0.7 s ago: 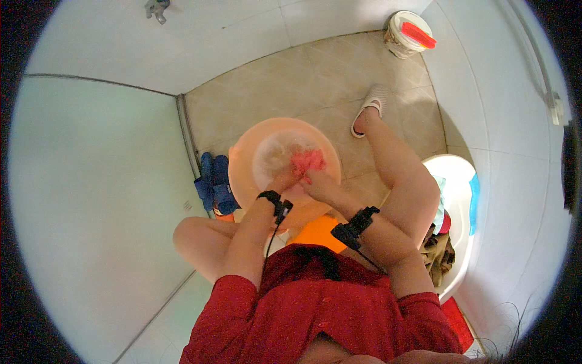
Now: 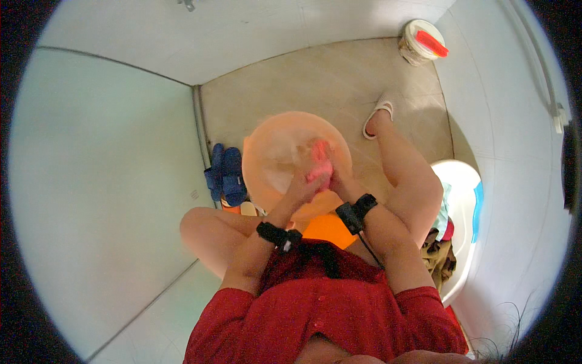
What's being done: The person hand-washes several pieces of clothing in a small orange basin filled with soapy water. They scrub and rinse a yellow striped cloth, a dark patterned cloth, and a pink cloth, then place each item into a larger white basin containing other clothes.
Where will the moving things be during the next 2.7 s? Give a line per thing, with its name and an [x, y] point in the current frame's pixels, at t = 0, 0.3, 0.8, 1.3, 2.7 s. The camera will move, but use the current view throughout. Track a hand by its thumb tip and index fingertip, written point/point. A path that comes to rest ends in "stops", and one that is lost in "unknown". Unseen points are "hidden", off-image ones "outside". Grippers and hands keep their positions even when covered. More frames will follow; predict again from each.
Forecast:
pink cloth: [320, 164] [314, 170] [308, 160] [309, 155] [295, 171]
left hand: [326, 178]/[325, 177] [322, 165]/[317, 164] [295, 157]/[287, 152] [297, 161]/[294, 156] [280, 180]/[277, 175]
right hand: [335, 145]/[313, 154] [314, 157]/[303, 158] [325, 151]/[322, 146] [323, 152]/[315, 150] [303, 158]/[294, 152]

